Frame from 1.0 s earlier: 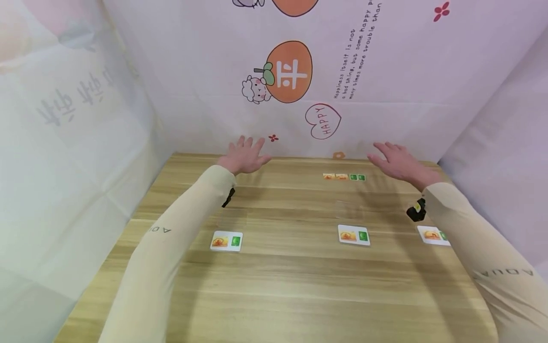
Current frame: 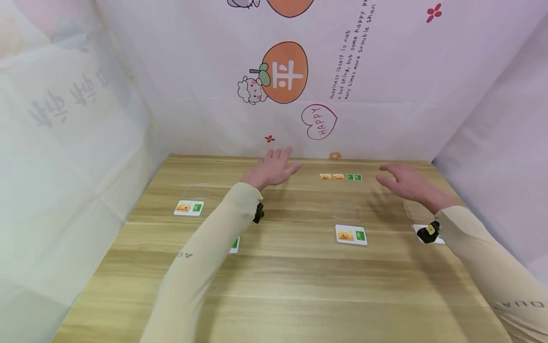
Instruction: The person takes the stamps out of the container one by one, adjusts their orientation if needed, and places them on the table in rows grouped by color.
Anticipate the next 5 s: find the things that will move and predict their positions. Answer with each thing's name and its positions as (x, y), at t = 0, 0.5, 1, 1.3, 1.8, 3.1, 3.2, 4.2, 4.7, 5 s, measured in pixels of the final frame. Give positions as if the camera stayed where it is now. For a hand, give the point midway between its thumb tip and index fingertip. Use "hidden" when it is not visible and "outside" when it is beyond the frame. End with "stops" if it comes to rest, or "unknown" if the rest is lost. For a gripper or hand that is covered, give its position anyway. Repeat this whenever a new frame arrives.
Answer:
left hand: (302, 156) (317, 163) (335, 169) (343, 175) (365, 187) (408, 219) (409, 221) (422, 232) stops
right hand: (384, 173) (396, 176) (409, 180) (412, 187) (421, 192) (437, 212) (437, 213) (434, 225) (433, 231) (434, 232)

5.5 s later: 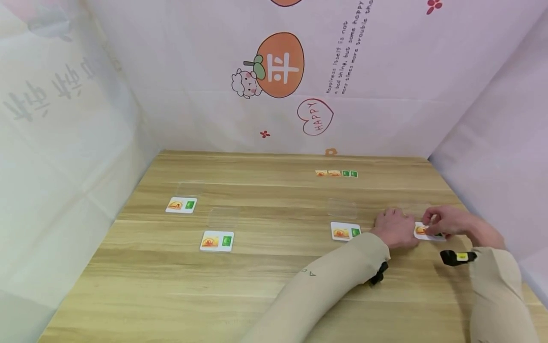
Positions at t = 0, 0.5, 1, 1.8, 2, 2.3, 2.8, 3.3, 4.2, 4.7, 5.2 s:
orange stamp: (423, 230) (423, 230) (423, 229) (422, 229) (422, 228) (421, 227) (420, 225) (418, 220) (404, 209) (391, 202) (375, 195)
left hand: (421, 233) (420, 231) (420, 230) (417, 228) (416, 227) (416, 227) (412, 227) (404, 220) (378, 205) (356, 193) (344, 189)
right hand: (430, 230) (431, 229) (431, 228) (433, 227) (433, 226) (433, 225) (431, 223) (429, 218) (416, 207) (402, 201) (387, 194)

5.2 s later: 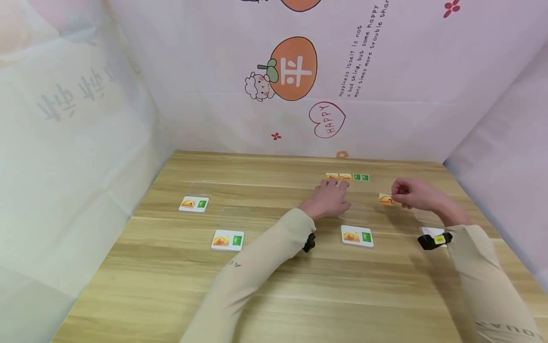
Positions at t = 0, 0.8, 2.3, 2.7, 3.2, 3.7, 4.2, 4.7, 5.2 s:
orange stamp: (387, 199) (373, 193) (344, 180) (339, 179) (329, 177) (323, 176) stops
left hand: (355, 193) (339, 193) (312, 197) (307, 199) (302, 202) (300, 208) (300, 218) (298, 220) (297, 222)
right hand: (399, 198) (385, 190) (355, 178) (349, 176) (339, 175) (333, 174) stops

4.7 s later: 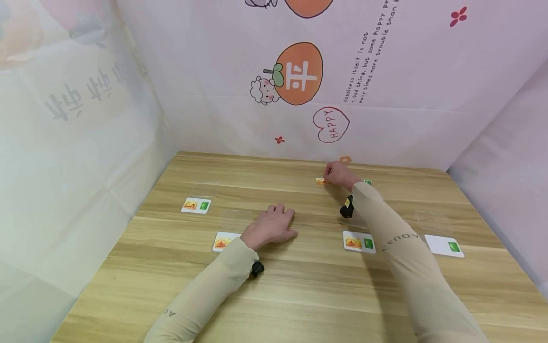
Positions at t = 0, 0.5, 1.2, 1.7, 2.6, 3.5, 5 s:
left hand: (300, 224) (300, 226) (302, 225) (303, 226) (316, 224) (337, 220) (373, 228)
right hand: (332, 177) (332, 177) (332, 177) (335, 177) (347, 180) (363, 183) (411, 199)

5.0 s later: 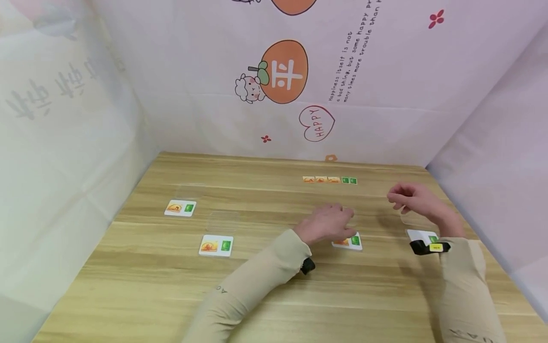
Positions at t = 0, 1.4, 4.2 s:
left hand: (359, 225) (390, 237) (418, 243)
right hand: (394, 196) (425, 211) unknown

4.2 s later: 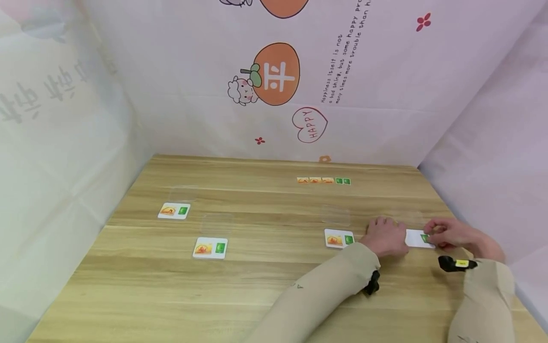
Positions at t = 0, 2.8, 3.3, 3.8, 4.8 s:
green stamp: (426, 238) hidden hidden (408, 223) (390, 214)
left hand: (410, 241) (395, 233) (387, 229) (376, 222) (359, 222)

